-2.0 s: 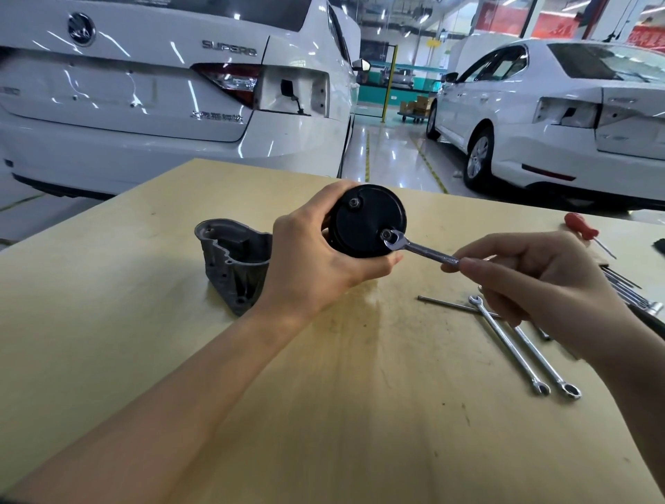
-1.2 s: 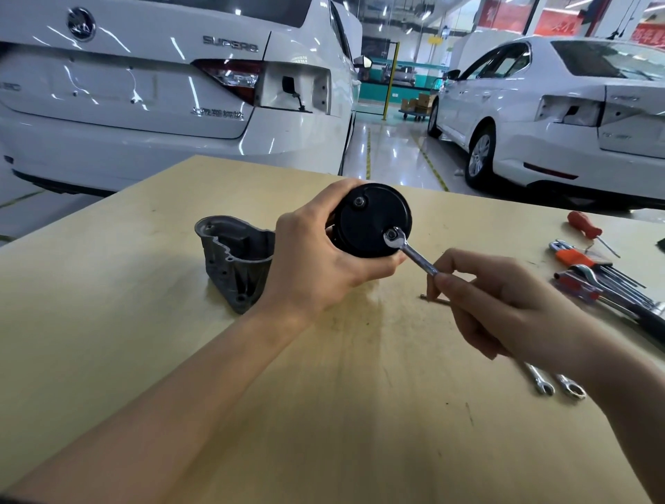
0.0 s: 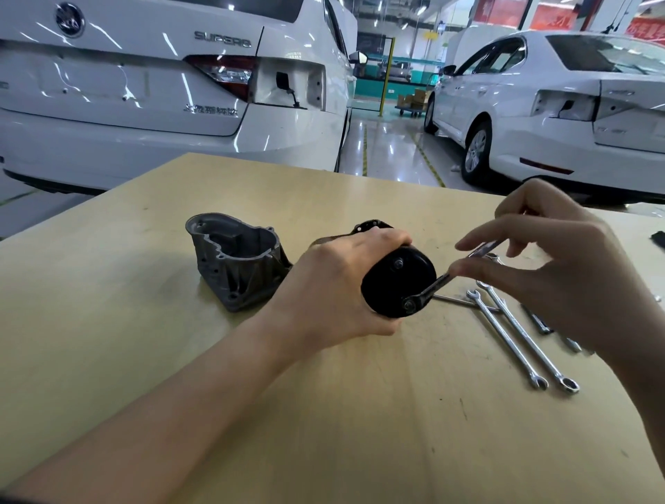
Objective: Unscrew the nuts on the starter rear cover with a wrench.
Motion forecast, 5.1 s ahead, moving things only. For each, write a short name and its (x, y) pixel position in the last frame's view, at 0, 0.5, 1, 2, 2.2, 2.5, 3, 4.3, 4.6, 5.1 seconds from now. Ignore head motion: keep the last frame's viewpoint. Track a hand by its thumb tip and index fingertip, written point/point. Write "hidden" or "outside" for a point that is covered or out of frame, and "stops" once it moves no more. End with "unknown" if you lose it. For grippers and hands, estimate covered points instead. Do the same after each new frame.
black starter motor: (396, 274) (344, 204) (332, 211) (323, 223) (362, 229) (375, 253) (402, 275) stops
small silver combination wrench: (459, 268) (441, 214) (471, 203) (364, 181) (400, 179) (399, 202) (429, 240) (473, 278) (476, 283) (472, 310)
left hand: (399, 314)/(405, 238) (387, 230)/(346, 176) (378, 199)/(330, 168) (363, 198)/(317, 184) (398, 235)/(353, 197) (414, 267)/(335, 234) (440, 326)/(387, 244) (394, 327)/(395, 272) stops
right hand: (454, 273)/(459, 256) (472, 223)/(456, 226) (509, 196)/(499, 194) (336, 245)/(361, 207) (382, 250)/(405, 216) (394, 270)/(413, 243) (419, 306)/(441, 276) (462, 272)/(446, 269) (458, 284)/(447, 280) (463, 313)/(451, 307)

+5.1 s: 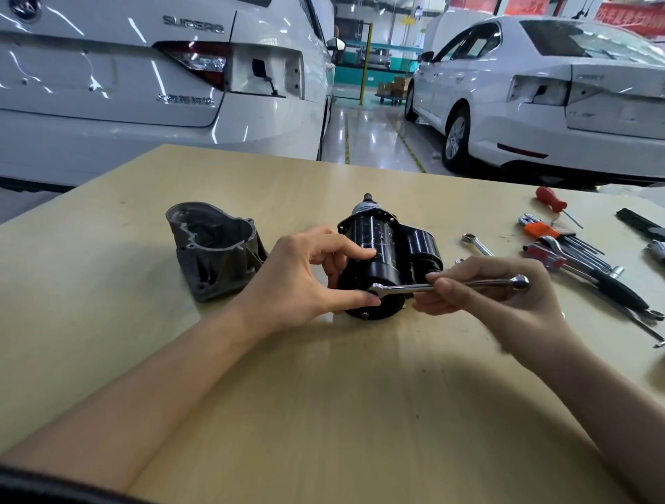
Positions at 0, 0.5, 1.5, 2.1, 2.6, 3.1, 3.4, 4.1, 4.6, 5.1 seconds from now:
black starter motor: (382, 255) (378, 256) (379, 256) (378, 254) (376, 299) (369, 258) (376, 257) stops
small silver combination wrench: (449, 286) (452, 289) (447, 295) (444, 269) (317, 242) (409, 243) (454, 236) (443, 291) (445, 300) (433, 307)
left hand: (375, 303)/(376, 252) (372, 303)/(374, 256) (371, 303)/(372, 257) (372, 300)/(370, 264) (371, 308)/(360, 278) (358, 308)/(372, 261) stops
right hand: (440, 289)/(429, 284) (448, 292)/(434, 279) (438, 298)/(430, 298) (427, 274)/(443, 265) (315, 254)/(308, 246) (390, 244)/(397, 242) (448, 224)/(446, 229) (438, 296)/(450, 306) (447, 300)/(462, 314) (431, 311)/(451, 318)

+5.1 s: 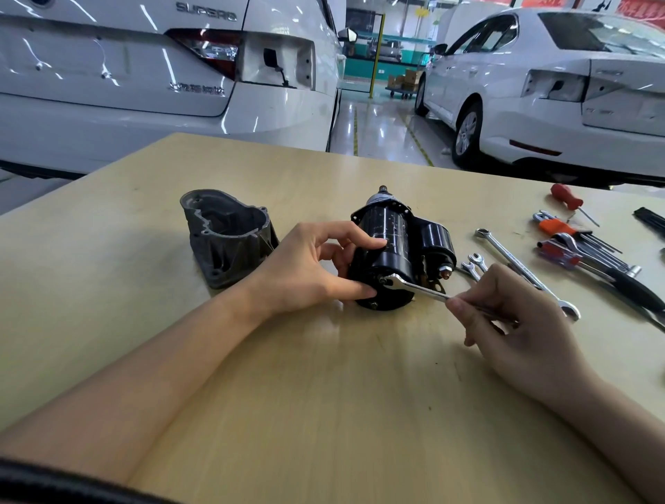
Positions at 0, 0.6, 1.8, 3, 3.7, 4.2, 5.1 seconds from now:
black starter motor: (394, 248) (393, 249) (373, 305) (395, 250) (389, 251) (390, 256) (393, 249)
small silver combination wrench: (449, 299) (449, 295) (295, 223) (444, 305) (424, 248) (405, 221) (449, 287)
left hand: (371, 297)/(384, 249) (371, 297)/(385, 248) (352, 298)/(359, 259) (373, 291)/(383, 243) (370, 297)/(388, 247) (378, 300)/(384, 253) (374, 294)/(389, 246)
right hand: (447, 303)/(467, 312) (441, 299)/(464, 310) (301, 231)/(305, 216) (439, 310)/(425, 305) (422, 261)/(422, 259) (404, 229)/(414, 230) (444, 291)/(446, 296)

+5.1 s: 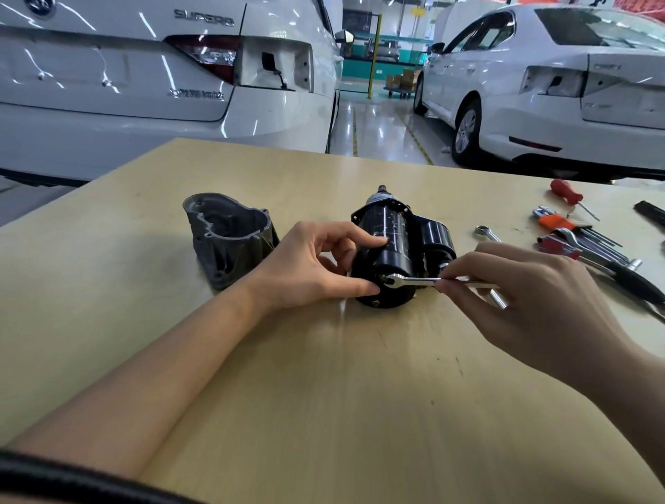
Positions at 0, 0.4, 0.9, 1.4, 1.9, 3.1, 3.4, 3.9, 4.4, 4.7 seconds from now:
black starter motor: (393, 246) (392, 247) (392, 246) (391, 246) (399, 226) (390, 248) (390, 249) (376, 251) (378, 248) (389, 247)
small silver combination wrench: (449, 283) (447, 286) (444, 296) (442, 238) (297, 272) (454, 278) (455, 270) (321, 237) (403, 229) (458, 274)
left hand: (375, 291)/(389, 244) (373, 290)/(387, 245) (371, 290)/(386, 245) (371, 286)/(386, 241) (311, 202)/(354, 228) (358, 254)/(354, 256) (358, 255)/(353, 257) (341, 227)/(359, 257) (334, 211)/(354, 260) (338, 217)/(349, 266)
right hand: (443, 287)/(446, 292) (442, 296)/(445, 297) (442, 306)/(445, 306) (421, 242)/(468, 195) (298, 275)/(293, 276) (454, 276)/(449, 275) (455, 269)/(448, 268) (328, 253)/(317, 246) (390, 246)/(387, 247) (460, 266)/(455, 266)

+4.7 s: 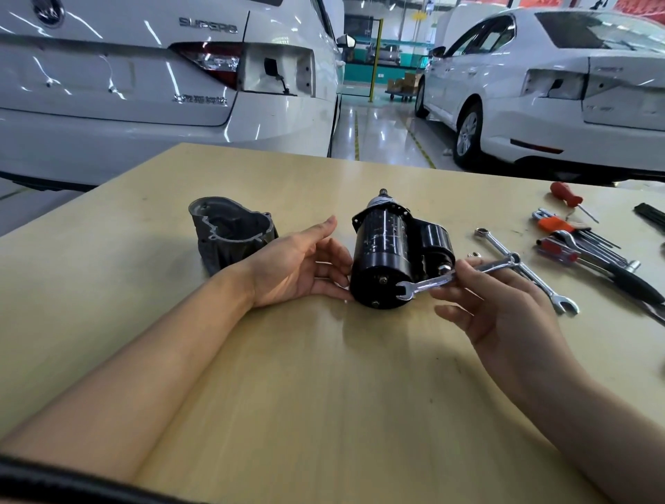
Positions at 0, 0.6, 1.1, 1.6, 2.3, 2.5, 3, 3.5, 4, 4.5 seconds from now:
black starter motor: (390, 249) (391, 250) (391, 251) (396, 226) (391, 248) (391, 249) (391, 250) (389, 249) (394, 236) (391, 250)
small silver combination wrench: (457, 275) (457, 277) (455, 265) (303, 274) (455, 260) (461, 265) (460, 275) (446, 247) (308, 298) (459, 269)
left hand: (340, 220)/(351, 267) (356, 249)/(351, 272) (365, 264)/(355, 274) (333, 255)/(345, 244) (359, 258)/(357, 266) (360, 258)/(359, 268) (362, 258)/(358, 268) (359, 260)/(357, 267) (335, 223)/(344, 260) (361, 252)/(359, 275)
right hand: (459, 268)/(454, 267) (454, 275)/(453, 274) (447, 264)/(440, 263) (321, 273)/(309, 282) (443, 257)/(444, 257) (442, 262)/(453, 260) (438, 268)/(445, 277) (411, 256)/(431, 253) (327, 286)/(310, 297) (444, 262)/(441, 267)

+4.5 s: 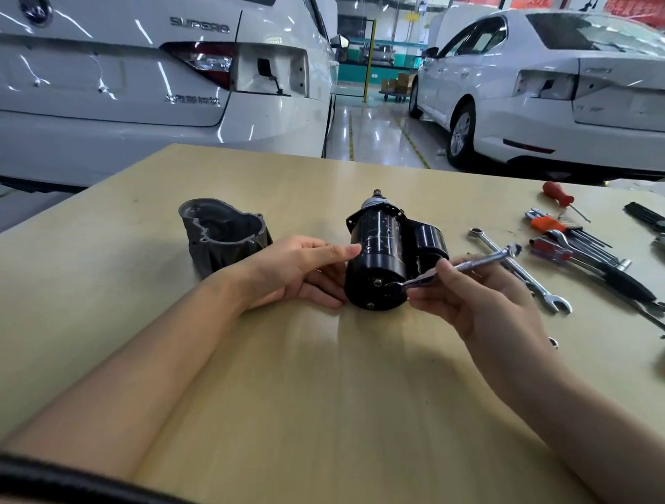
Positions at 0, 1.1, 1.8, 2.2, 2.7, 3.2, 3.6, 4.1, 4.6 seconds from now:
black starter motor: (384, 251) (376, 251) (385, 250) (383, 251) (384, 251) (383, 251) (389, 232) (375, 245) (382, 251)
small silver combination wrench: (453, 270) (357, 234) (446, 259) (450, 271) (453, 278) (452, 265) (296, 278) (384, 235) (450, 266)
left hand: (355, 254)/(354, 277) (352, 250)/(355, 272) (350, 253)/(352, 271) (352, 266)/(347, 265) (352, 266)/(346, 261) (351, 266)/(346, 259) (336, 232)/(343, 260) (326, 216)/(344, 262) (330, 221)/(346, 262)
right hand: (438, 263)/(435, 268) (361, 258)/(362, 250) (432, 255)/(427, 256) (434, 268)/(440, 268) (431, 274)/(445, 283) (420, 268)/(425, 272) (325, 278)/(313, 280) (356, 271)/(359, 274) (434, 260)/(433, 263)

